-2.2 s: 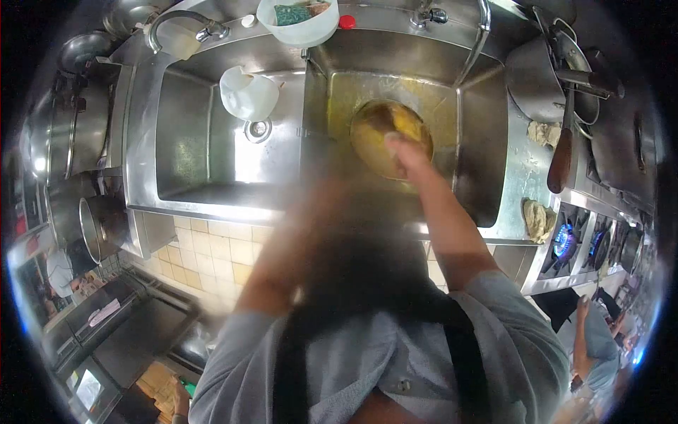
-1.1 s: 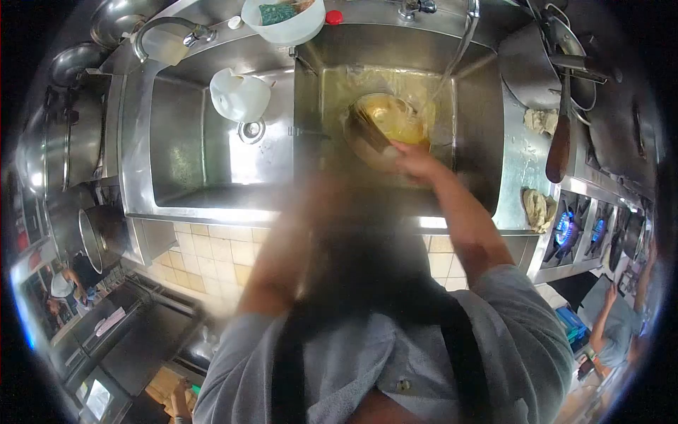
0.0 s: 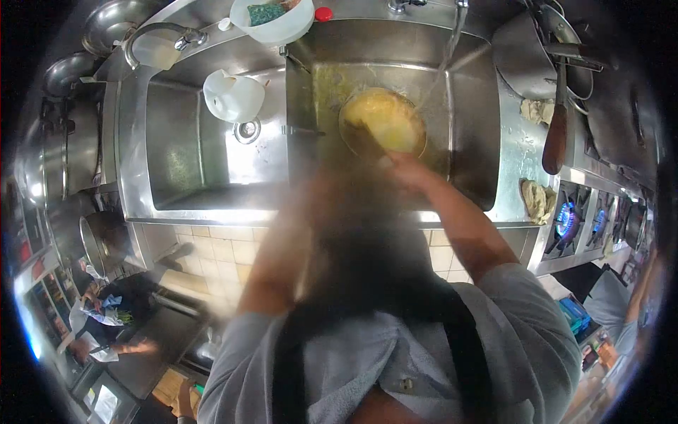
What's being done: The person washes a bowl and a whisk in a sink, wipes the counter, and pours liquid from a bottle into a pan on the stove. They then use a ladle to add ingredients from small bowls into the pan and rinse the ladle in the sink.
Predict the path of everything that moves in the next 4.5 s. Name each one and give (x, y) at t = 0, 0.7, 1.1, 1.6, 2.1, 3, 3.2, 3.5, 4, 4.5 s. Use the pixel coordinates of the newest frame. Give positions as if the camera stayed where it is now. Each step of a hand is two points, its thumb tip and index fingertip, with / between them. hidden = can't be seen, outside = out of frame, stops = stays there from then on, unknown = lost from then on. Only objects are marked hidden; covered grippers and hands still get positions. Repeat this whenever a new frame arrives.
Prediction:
bamboo whisk brush: (368, 144) (419, 135) (413, 162) (397, 183) (415, 177) (361, 147) (405, 138) (377, 117) (376, 125) (360, 126)
left hand: (345, 174)/(333, 188) (352, 182)/(332, 176) (349, 184)/(334, 169) (342, 178)/(327, 167) (348, 183)/(332, 167) (347, 175)/(331, 171) (342, 174)/(328, 173) (350, 177)/(335, 175) (344, 171)/(329, 175) (348, 175)/(332, 180)
right hand: (388, 165)/(395, 143) (431, 160)/(434, 147) (424, 176)/(426, 162) (407, 185)/(405, 174) (431, 174)/(428, 169) (394, 169)/(390, 149) (416, 164)/(410, 139) (388, 148)/(392, 127) (384, 154)/(392, 133) (380, 156)/(385, 136)

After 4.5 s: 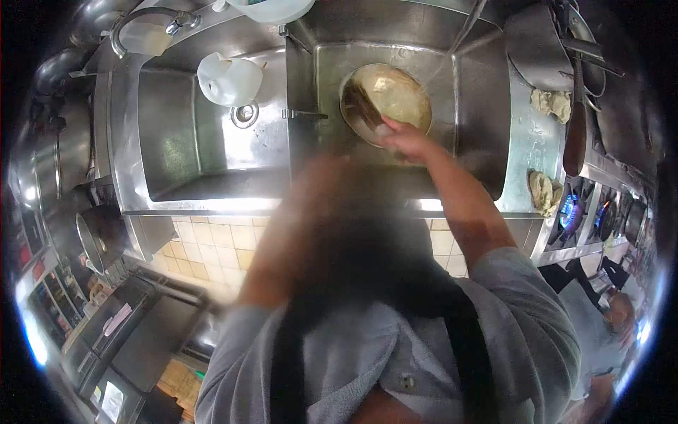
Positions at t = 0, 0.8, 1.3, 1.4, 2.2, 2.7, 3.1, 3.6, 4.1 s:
gold-toned frying pan with black handle: (386, 105) (391, 107) (395, 104) (413, 100) (418, 107) (421, 112) (449, 86) (428, 88) (432, 91)
bamboo whisk brush: (367, 110) (421, 122) (488, 140) (484, 149) (492, 170) (497, 184) stops
left hand: (352, 160)/(335, 165) (358, 164)/(337, 154) (345, 151)/(341, 156) (367, 133)/(368, 136) (447, 35)/(455, 45) (399, 171)/(395, 176) (391, 190)/(386, 186) (382, 199)/(377, 192) (388, 201)/(383, 191)
right hand: (386, 141)/(391, 119) (427, 150)/(432, 128) (491, 164)/(489, 152) (487, 169)/(484, 166) (461, 174)/(459, 173) (412, 147)/(410, 148) (390, 48)/(410, 27) (411, 56)/(409, 56) (405, 55)/(407, 54)

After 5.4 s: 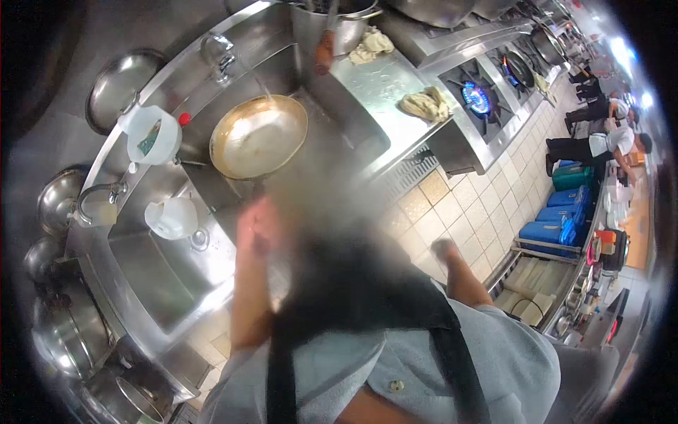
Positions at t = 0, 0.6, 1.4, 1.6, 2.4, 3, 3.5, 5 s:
gold-toned frying pan with black handle: (260, 138) (262, 134) (285, 105) (278, 117) (299, 116) (312, 142) (279, 111) (303, 102)
pale yellow wiping cloth: (426, 105) (426, 105) (412, 89) (378, 65) (386, 98) (477, 150) (430, 104) (405, 109)
left hand: (262, 199)/(269, 197) (303, 192)/(299, 198) (299, 193)/(302, 189) (301, 208)/(301, 203) (314, 192)/(318, 186) (339, 214)/(345, 214) (315, 187)/(316, 184) (336, 183)/(336, 180)
right hand: (433, 243)/(434, 247) (466, 239)/(465, 235) (398, 93)/(403, 75) (370, 73)/(372, 58) (394, 100)/(386, 86) (478, 148)/(476, 141) (426, 116)/(428, 97) (467, 220)/(467, 225)

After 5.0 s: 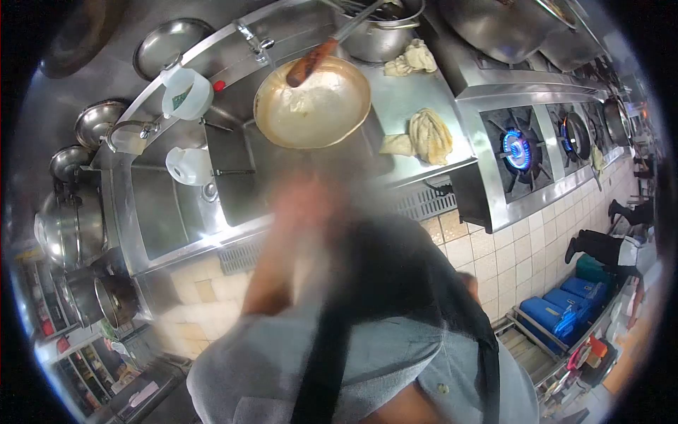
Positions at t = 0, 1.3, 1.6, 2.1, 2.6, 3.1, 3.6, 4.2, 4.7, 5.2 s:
gold-toned frying pan with black handle: (312, 103) (537, 158) (507, 146) (356, 100) (323, 98) (488, 130) (539, 155) (533, 163) (537, 157) (537, 157)
left hand: (319, 189)/(322, 186) (512, 200)/(516, 201) (469, 209)/(473, 209) (349, 192)/(355, 186) (315, 182)/(321, 177) (450, 202)/(455, 198) (513, 203)/(516, 204) (495, 196)/(493, 192) (265, 62)/(267, 60) (262, 43)/(273, 44)
right hand: (458, 273)/(457, 277) (458, 325)/(458, 321) (460, 308)/(462, 305) (474, 259)/(472, 255) (465, 269)/(464, 265) (481, 283)/(478, 282) (474, 314)/(471, 314) (480, 293)/(478, 291) (455, 284)/(453, 286) (433, 310)/(432, 308)

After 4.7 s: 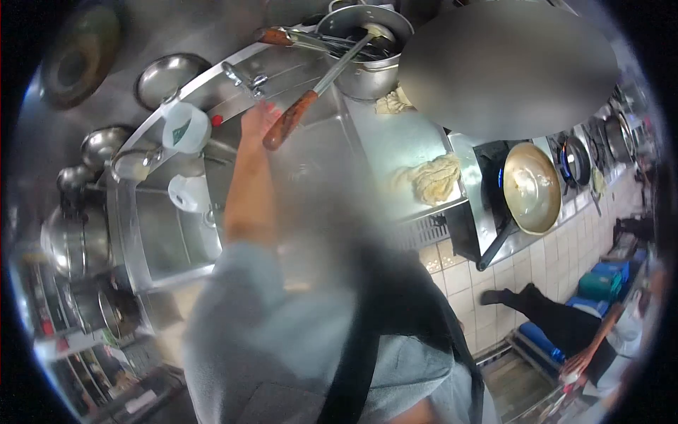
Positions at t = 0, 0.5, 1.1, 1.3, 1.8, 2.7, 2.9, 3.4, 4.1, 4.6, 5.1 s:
squeeze bottle of dark liquid: hidden hidden hidden hidden outside outside outside outside outside (584, 350) (578, 303)
left hand: (258, 100)/(261, 97) (259, 76)/(270, 77) (260, 75)/(270, 72) (268, 90)/(279, 83) (368, 176)/(359, 172) (505, 259)/(505, 254) (541, 260)/(538, 253) (496, 308)/(490, 309) (502, 319)/(497, 312) (562, 342)/(573, 320) (569, 335)/(577, 305)
right hand: (446, 315)/(444, 317) (422, 341)/(422, 339) (432, 330)/(436, 329) (417, 337)/(420, 336) (430, 372)/(426, 372) (493, 400)/(492, 399) (515, 409)/(514, 409) (550, 420)/outside outside (591, 364)/(601, 362) (576, 331)/(592, 305)

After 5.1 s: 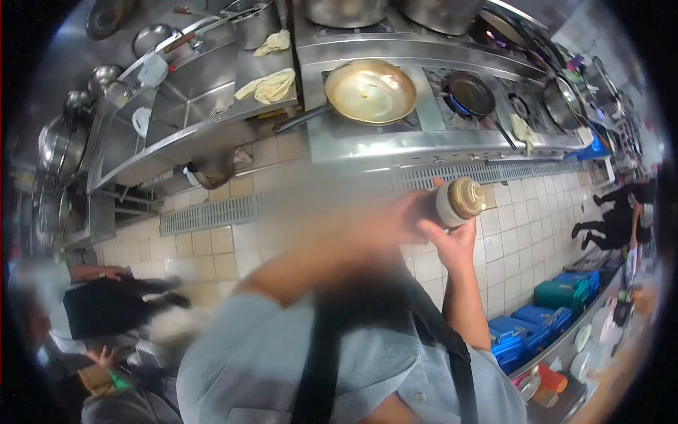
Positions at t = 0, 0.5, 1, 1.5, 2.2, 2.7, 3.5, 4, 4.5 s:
pale yellow wiping cloth: (270, 87) (270, 87) (270, 87) (272, 99) (271, 66) (313, 79) (262, 86) stops
squeeze bottle of dark liquid: (449, 205) (453, 161) (440, 144) (441, 132) (437, 126) (431, 128) (444, 119) (432, 121) (425, 125)
left hand: (427, 241)/(432, 192) (298, 127)/(291, 117) (271, 82)/(260, 72) (281, 104)/(280, 91) (276, 65)/(273, 55) (317, 92)/(322, 90) (274, 97)/(268, 78) stops
right hand: (424, 218)/(454, 181) (438, 151)/(452, 132) (422, 140)/(439, 121) (419, 125)/(434, 107) (406, 113)/(424, 91) (412, 120)/(425, 91) (434, 113)/(438, 91) (422, 115)/(427, 94) (416, 116)/(420, 96)

